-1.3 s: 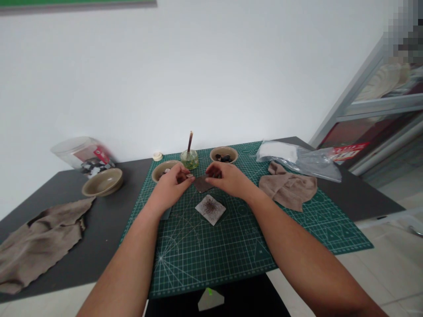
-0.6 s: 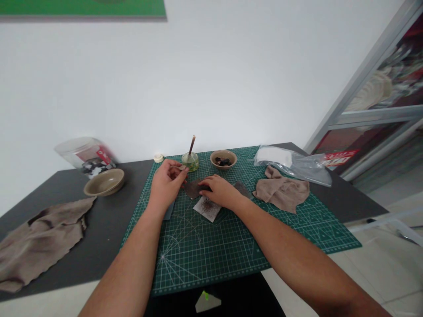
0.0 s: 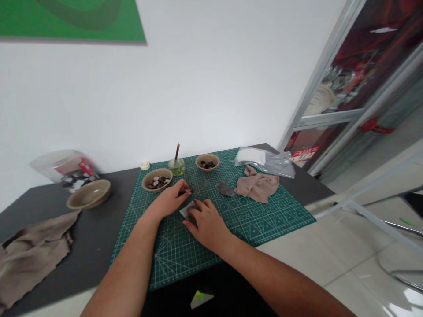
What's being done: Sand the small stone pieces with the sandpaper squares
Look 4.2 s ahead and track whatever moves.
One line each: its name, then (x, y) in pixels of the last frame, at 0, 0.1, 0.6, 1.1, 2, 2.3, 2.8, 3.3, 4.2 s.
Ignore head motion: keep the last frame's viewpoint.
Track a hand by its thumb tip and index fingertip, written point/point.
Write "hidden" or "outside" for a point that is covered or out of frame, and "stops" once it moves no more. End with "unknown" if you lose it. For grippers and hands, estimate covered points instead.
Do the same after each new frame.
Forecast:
light grey stained sandpaper square: (188, 211) (185, 213) (185, 218) (189, 222) (185, 223) (185, 222) (184, 226) (183, 224) (180, 221)
small dark stone piece: (190, 190) (189, 190) (184, 212) (192, 212) (185, 217) (186, 214) (181, 220) (186, 216) (181, 222)
left hand: (191, 192)/(190, 192) (191, 192)/(190, 191) (188, 214)/(185, 215) (185, 226)/(191, 222) (182, 229)/(186, 215) (181, 229)/(184, 215) (179, 230)/(184, 215) (176, 234)/(178, 210) (176, 232)/(180, 212)
right hand: (184, 223)/(188, 213) (178, 227)/(185, 211) (189, 214)/(189, 209) (194, 216)/(189, 214) (190, 222)/(185, 224) (188, 218)/(184, 218) (184, 225)/(181, 227) (187, 221)/(184, 222) (184, 225)/(178, 226)

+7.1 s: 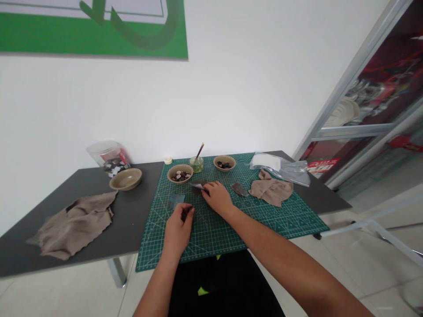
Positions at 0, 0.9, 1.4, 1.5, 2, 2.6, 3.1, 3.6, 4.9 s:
light grey stained sandpaper square: (198, 186) (214, 179) (192, 179) (197, 181) (211, 181) (215, 183) (204, 192) (210, 188) (209, 192)
brown sandpaper square with blue-grey back: (202, 185) (202, 185) (200, 191) (200, 194) (205, 191) stops
small dark stone piece: (190, 209) hidden hidden hidden hidden hidden (196, 194) (202, 193) (200, 194)
left hand: (192, 210)/(193, 209) (205, 190)/(203, 190) (185, 182)/(187, 185) (191, 183)/(191, 188) (210, 196)/(207, 191) (196, 191)/(198, 185) (199, 195)/(195, 190) (204, 197)/(201, 192) (203, 197)/(201, 196)
right hand: (202, 190)/(202, 190) (216, 184)/(214, 182) (207, 197)/(203, 195) (205, 200)/(200, 197) (212, 185)/(209, 177) (214, 186)/(216, 177) (205, 203)/(199, 191) (206, 193)/(205, 190) (205, 194)/(204, 192)

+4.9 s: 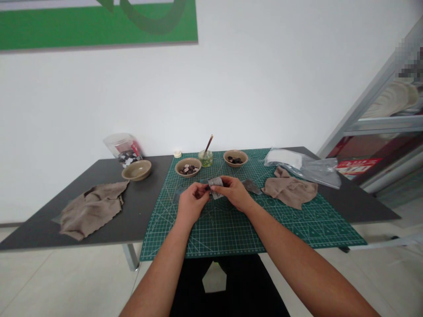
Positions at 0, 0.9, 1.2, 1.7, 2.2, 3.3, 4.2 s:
light grey stained sandpaper square: (216, 187) (221, 183) (221, 183) (219, 185) (220, 184) (218, 184) (208, 182)
right hand: (212, 189)/(212, 186) (216, 182)/(216, 184) (216, 182)/(217, 181) (213, 185)/(212, 186) (213, 186)/(212, 187) (214, 183)/(214, 185) (211, 194)/(201, 186)

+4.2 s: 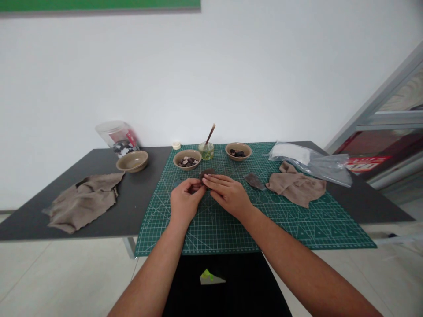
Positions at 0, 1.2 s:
light grey stained sandpaper square: (208, 176) (218, 175)
right hand: (211, 189)/(200, 180) (220, 179)/(220, 173)

